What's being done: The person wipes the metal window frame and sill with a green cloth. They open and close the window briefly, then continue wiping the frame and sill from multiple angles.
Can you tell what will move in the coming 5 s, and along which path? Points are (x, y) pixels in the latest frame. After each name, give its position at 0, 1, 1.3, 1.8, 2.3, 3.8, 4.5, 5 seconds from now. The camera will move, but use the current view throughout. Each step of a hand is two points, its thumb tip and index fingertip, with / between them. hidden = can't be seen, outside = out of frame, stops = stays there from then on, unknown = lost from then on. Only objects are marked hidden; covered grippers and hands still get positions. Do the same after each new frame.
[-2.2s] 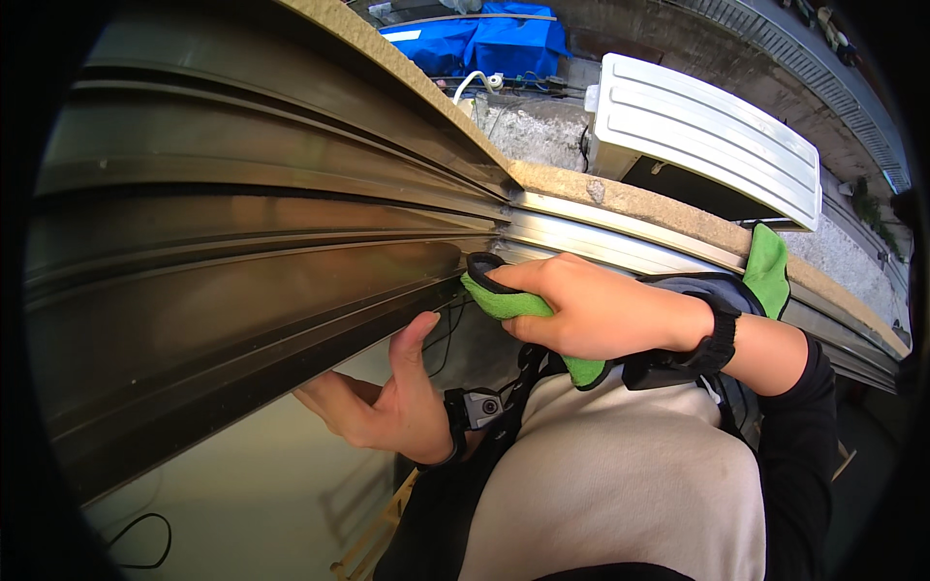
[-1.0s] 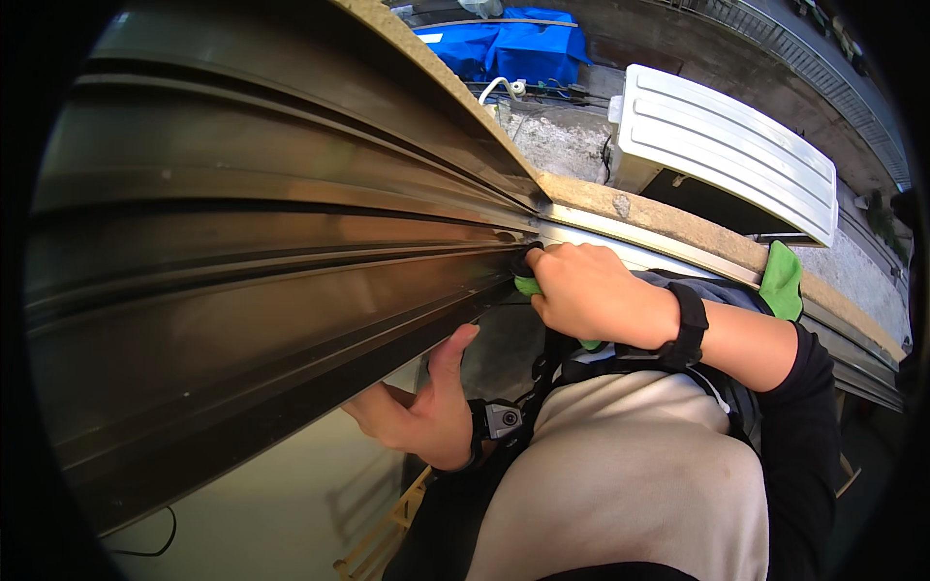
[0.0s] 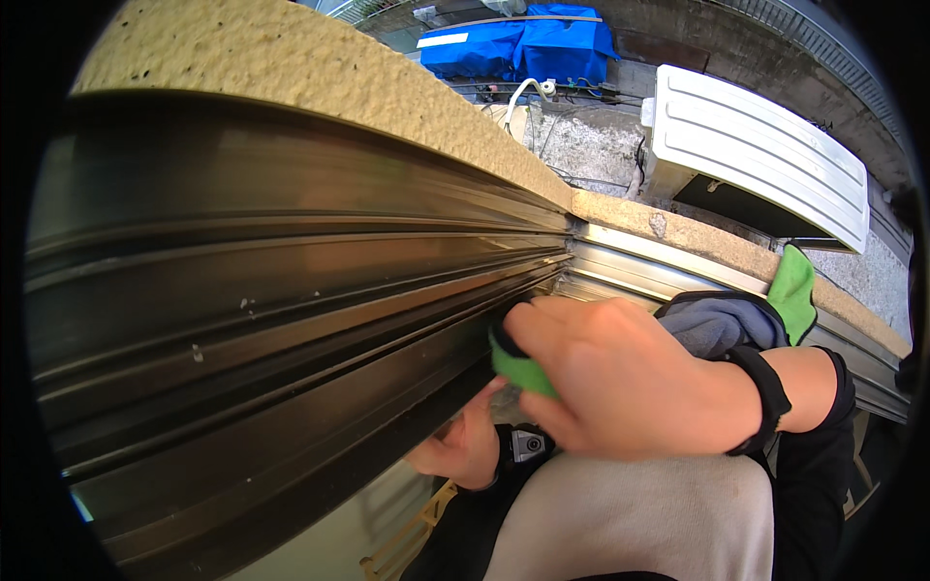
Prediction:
green cloth with black trim: (523, 367) (646, 341) (505, 315) (569, 298) (533, 311) (537, 238) (527, 241) (505, 260)
left hand: (480, 367)/(372, 365) (495, 351)/(420, 351) (502, 346)/(431, 343) (502, 356)/(437, 345) (508, 353)/(438, 342) (534, 338)/(433, 318) (530, 335)/(418, 317) (509, 336)/(438, 327)
right hand: (543, 401)/(536, 353) (629, 430)/(609, 356) (558, 344)/(485, 334) (608, 293)/(555, 295) (586, 317)/(516, 320) (569, 306)/(474, 284) (571, 318)/(469, 287) (556, 334)/(441, 301)

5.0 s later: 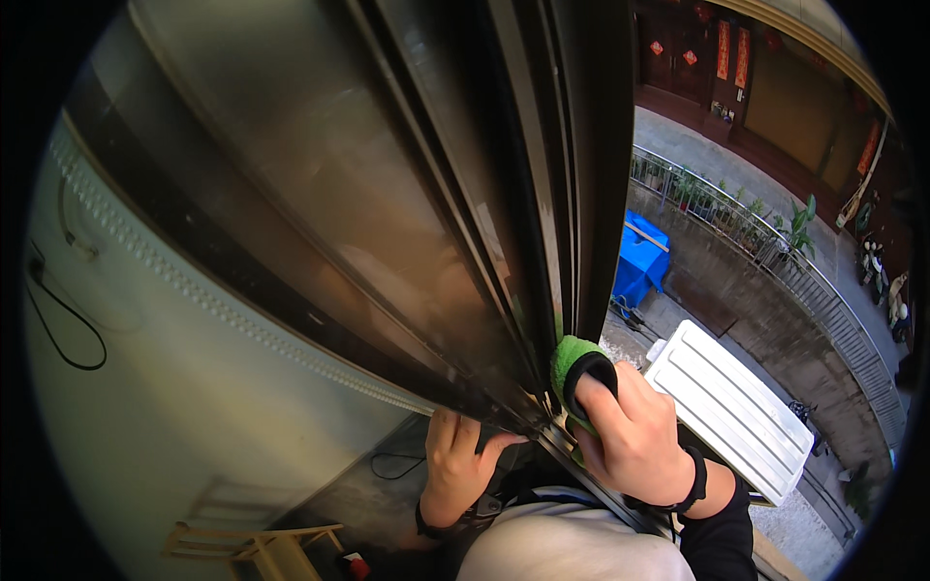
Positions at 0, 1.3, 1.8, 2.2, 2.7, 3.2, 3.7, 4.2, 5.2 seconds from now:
green cloth with black trim: (581, 375) (577, 378) (583, 372) (553, 445) (527, 439) (525, 439) (595, 425) (636, 433) (579, 403)
left hand: (512, 429)/(485, 397) (513, 434)/(483, 397) (513, 429)/(487, 394) (518, 436)/(484, 386) (498, 437)/(487, 405) (492, 444)/(487, 419) (510, 434)/(482, 403) (514, 432)/(478, 390) (522, 439)/(480, 381)
right hand: (573, 421)/(557, 374) (572, 424)/(555, 378) (580, 424)/(566, 374) (563, 477)/(535, 449) (544, 476)/(510, 424) (533, 484)/(503, 418) (576, 475)/(556, 415) (618, 470)/(597, 430) (569, 435)/(561, 394)

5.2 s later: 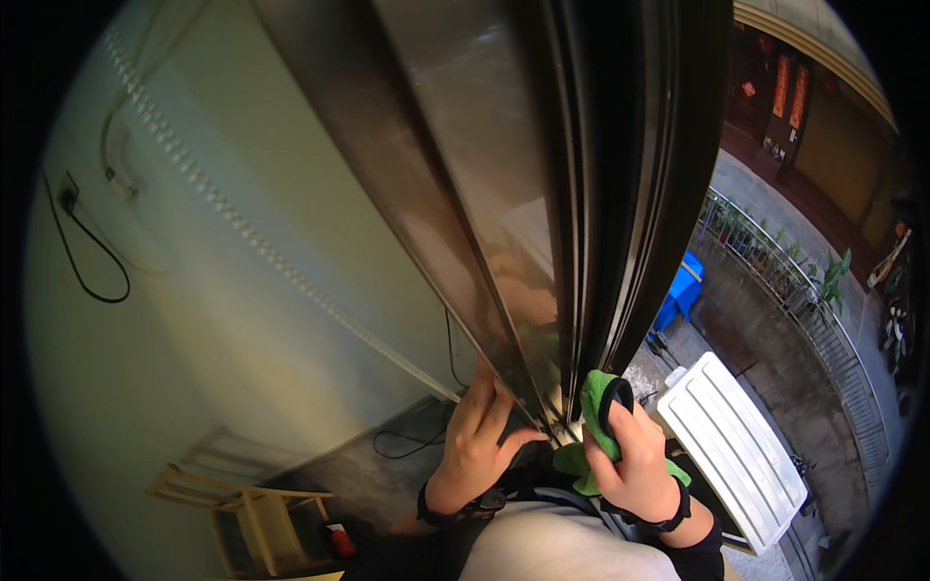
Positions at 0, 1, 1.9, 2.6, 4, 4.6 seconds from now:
green cloth with black trim: (602, 411) (592, 416) (596, 393) (670, 378) (610, 364) (613, 350)
right hand: (586, 441)/(588, 399) (575, 449)/(575, 413) (582, 438)/(576, 399) (620, 416)/(637, 357) (600, 411)/(597, 377) (595, 407)/(589, 362)

